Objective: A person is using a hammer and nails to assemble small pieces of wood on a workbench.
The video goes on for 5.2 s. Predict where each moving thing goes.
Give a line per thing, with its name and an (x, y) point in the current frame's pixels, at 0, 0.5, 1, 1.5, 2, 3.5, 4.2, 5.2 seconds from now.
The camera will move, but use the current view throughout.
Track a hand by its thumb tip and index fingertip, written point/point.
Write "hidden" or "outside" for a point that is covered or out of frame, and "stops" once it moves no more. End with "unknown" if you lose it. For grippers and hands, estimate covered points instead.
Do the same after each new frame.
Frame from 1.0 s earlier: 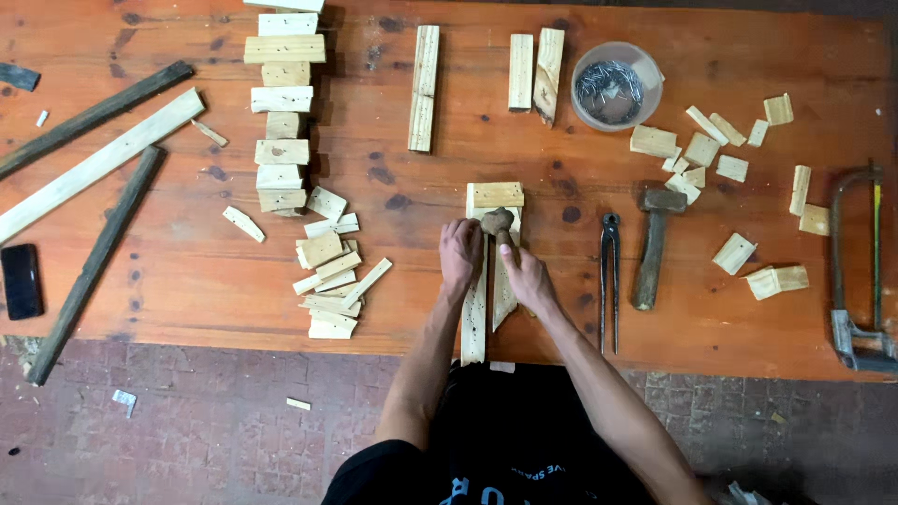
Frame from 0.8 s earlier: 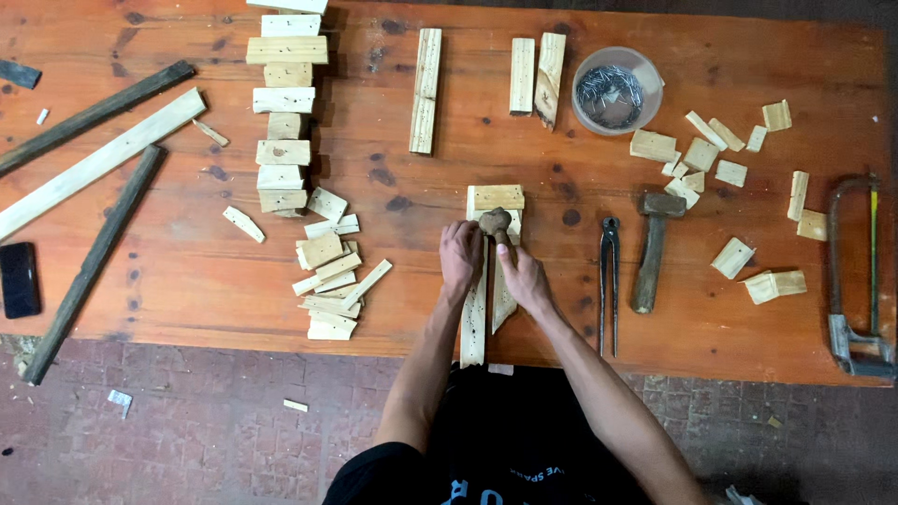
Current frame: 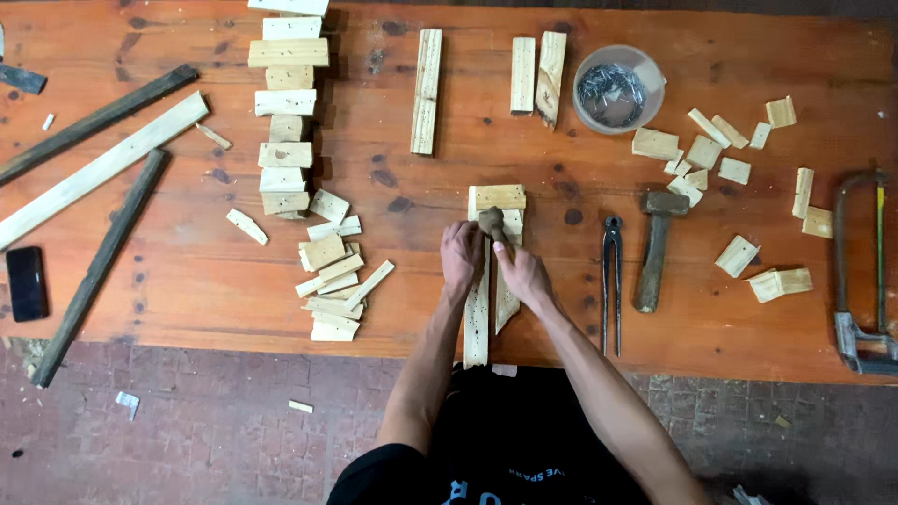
left hand: (482, 232)/(480, 229) (480, 231)/(478, 229) (478, 232)/(477, 227) (477, 236)/(464, 221) (498, 267)/(461, 241) (504, 272)/(484, 239) (504, 273)/(485, 238) (500, 263)/(490, 234)

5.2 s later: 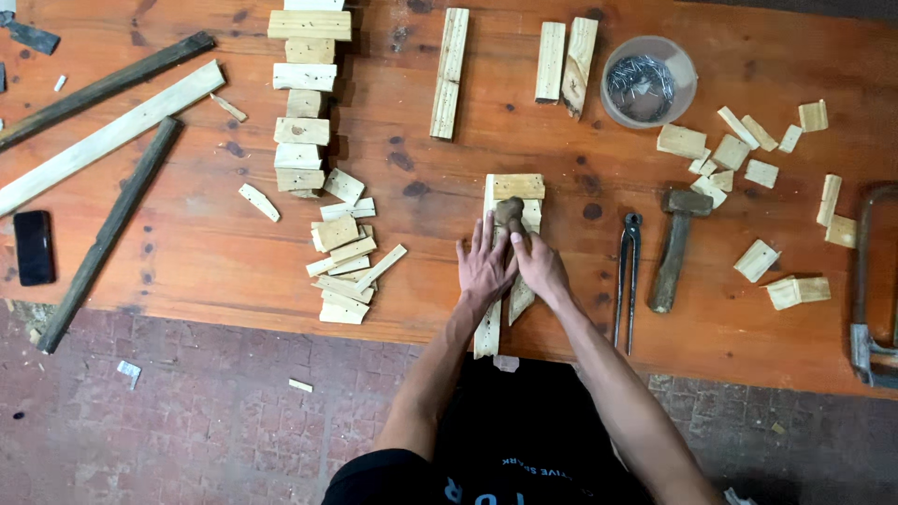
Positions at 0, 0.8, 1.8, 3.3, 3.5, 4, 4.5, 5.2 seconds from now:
small hammer with wooden handle: (514, 224) (519, 218) (517, 217) (522, 223) (521, 224) (516, 227) (531, 223) (520, 245)
left hand: (519, 257)/(509, 227) (518, 257)/(510, 226) (519, 256)/(509, 223) (515, 229)/(496, 191) (512, 231)/(497, 194) (510, 233)/(498, 194) (514, 230)/(498, 194) (507, 237)/(500, 194)
right hand: (518, 233)/(520, 248) (519, 229)/(521, 241) (518, 233)/(518, 249) (522, 237)/(521, 253) (521, 240)/(520, 255) (519, 239)/(520, 249) (526, 235)/(527, 244) (520, 262)/(531, 258)

